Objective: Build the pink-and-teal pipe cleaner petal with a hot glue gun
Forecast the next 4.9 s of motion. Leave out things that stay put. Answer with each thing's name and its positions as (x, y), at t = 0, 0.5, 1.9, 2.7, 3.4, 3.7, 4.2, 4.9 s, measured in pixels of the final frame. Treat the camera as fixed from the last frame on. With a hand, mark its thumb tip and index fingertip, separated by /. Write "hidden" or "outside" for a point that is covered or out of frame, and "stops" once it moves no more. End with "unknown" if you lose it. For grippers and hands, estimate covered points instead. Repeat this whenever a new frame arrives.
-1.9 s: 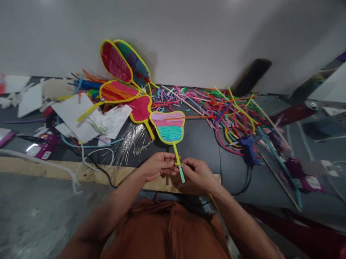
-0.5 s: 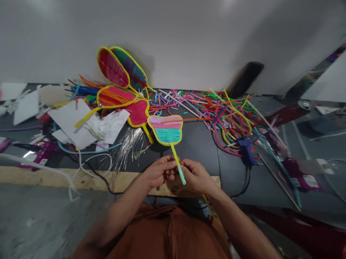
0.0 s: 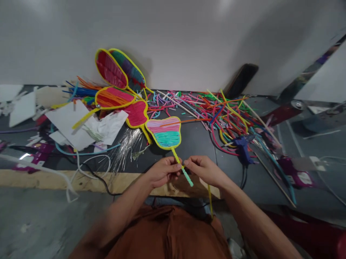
yellow pipe cleaner: (209, 191) (193, 160) (193, 163) (195, 165) (197, 168) (196, 170) (199, 172) (190, 173)
left hand: (183, 166)/(181, 164) (199, 154)/(193, 153) (200, 156)/(192, 155) (198, 159)/(190, 155) (196, 162)/(188, 159) (198, 160)/(189, 158) (195, 163)/(187, 159) (192, 161)/(185, 157)
right hand: (184, 161)/(191, 172) (194, 170)/(189, 164) (196, 174)/(190, 172) (201, 170)/(196, 173) (202, 168)/(198, 170) (200, 177)/(196, 179) (208, 177)/(202, 178) (186, 178)/(181, 178)

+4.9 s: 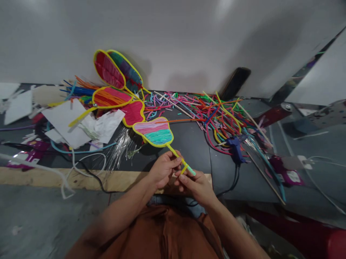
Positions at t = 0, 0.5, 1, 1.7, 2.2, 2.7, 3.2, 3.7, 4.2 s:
yellow pipe cleaner: (184, 170) (193, 164) (188, 157) (186, 156) (183, 166) (183, 163) (186, 161) (188, 158) (185, 165)
right hand: (179, 175)/(175, 176) (196, 166)/(190, 165) (192, 155)/(190, 157) (189, 150)/(188, 153) (186, 173)/(188, 179) (183, 172)/(184, 178) (188, 164)/(189, 170) (192, 158)/(191, 161) (185, 166)/(182, 168)

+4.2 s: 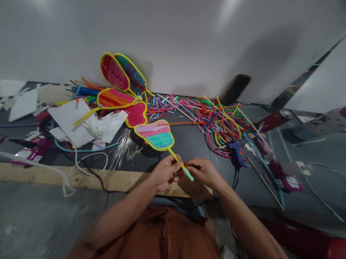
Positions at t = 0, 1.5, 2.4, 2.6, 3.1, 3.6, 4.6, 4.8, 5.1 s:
yellow pipe cleaner: (186, 166) (221, 192) (223, 184) (184, 171) (183, 173) (184, 169) (182, 174) (187, 169) (185, 173)
left hand: (186, 162)/(179, 161) (177, 166)/(177, 164) (180, 171)/(176, 171) (183, 172)/(178, 170) (184, 164)/(180, 164) (187, 164)/(180, 164) (187, 165)/(179, 163) (187, 168)/(179, 164) (190, 165)/(181, 163)
right hand: (186, 167)/(183, 169) (187, 172)/(184, 174) (185, 173)/(186, 176) (184, 169)/(187, 174) (189, 178)/(184, 179) (186, 171)/(186, 176) (188, 182)/(183, 183) (192, 169)/(191, 172) (187, 178)/(186, 182)

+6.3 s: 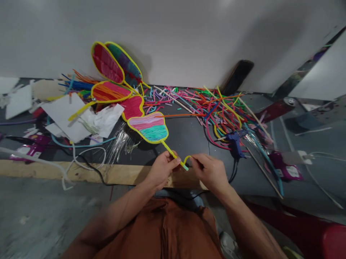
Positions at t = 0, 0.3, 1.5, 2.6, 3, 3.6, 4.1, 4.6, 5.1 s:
pink-and-teal pipe cleaner petal: (150, 127) (150, 127) (151, 127) (151, 127) (151, 126) (151, 126) (151, 129) (147, 134) (144, 135)
yellow pipe cleaner: (187, 158) (181, 167) (188, 161) (187, 166) (188, 165) (189, 165) (184, 171) (169, 181) (157, 186)
left hand: (185, 159)/(176, 156) (185, 157)/(177, 155) (187, 162)/(177, 155) (189, 160)/(178, 154) (189, 159)/(178, 153) (190, 159)/(179, 153) (186, 166)/(176, 159) (173, 184)/(168, 168) (163, 191)/(161, 175)
right hand: (193, 159)/(191, 161) (185, 175)/(183, 178) (192, 161)/(190, 164) (192, 168)/(189, 170) (192, 171)/(190, 175) (193, 169)/(192, 173) (189, 168)/(185, 169) (174, 182)/(173, 183) (163, 181)/(160, 181)

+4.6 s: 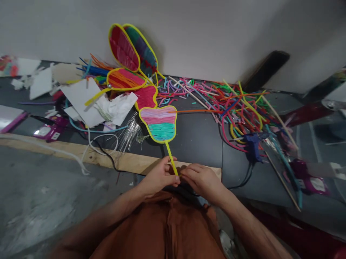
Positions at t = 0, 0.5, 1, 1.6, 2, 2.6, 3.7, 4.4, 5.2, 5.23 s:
pink-and-teal pipe cleaner petal: (159, 124) (156, 125) (165, 132) (201, 141) (198, 140) (196, 139) (199, 138) (205, 140) stops
yellow pipe cleaner: (178, 175) (166, 178) (173, 199) (169, 182) (165, 186) (163, 189) (154, 164) (168, 176) (164, 172) (164, 173)
left hand: (183, 178)/(177, 161) (173, 184)/(170, 168) (167, 206)/(169, 188) (160, 174)/(160, 172) (155, 177)/(158, 169) (157, 174)/(158, 173) (156, 170)/(156, 171) (164, 178)/(164, 171) (162, 173)/(159, 179) (162, 174)/(158, 183)
right hand: (183, 176)/(182, 177) (173, 174)/(169, 174) (160, 159)/(157, 161) (185, 173)/(179, 172) (166, 175)/(160, 172) (164, 179)/(158, 180) (159, 170)/(156, 168) (173, 178)/(169, 176) (169, 178)/(165, 179) (170, 178)/(165, 180)

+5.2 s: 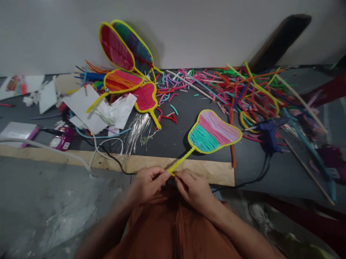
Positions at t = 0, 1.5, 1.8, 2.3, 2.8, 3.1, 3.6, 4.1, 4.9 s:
left hand: (169, 174)/(166, 183) (172, 176)/(172, 186) (173, 179)/(170, 190) (173, 178)/(169, 186) (170, 178)/(169, 185) (168, 175)/(167, 183) (174, 177)/(175, 184) (175, 178)/(174, 185) (178, 179)/(174, 188)
right hand: (178, 178)/(173, 180) (179, 176)/(173, 164) (178, 175)/(175, 168) (184, 181)/(177, 182) (171, 168)/(171, 172) (172, 170)/(170, 173) (174, 170)/(173, 174) (176, 172)/(174, 176) (194, 171)/(187, 171)

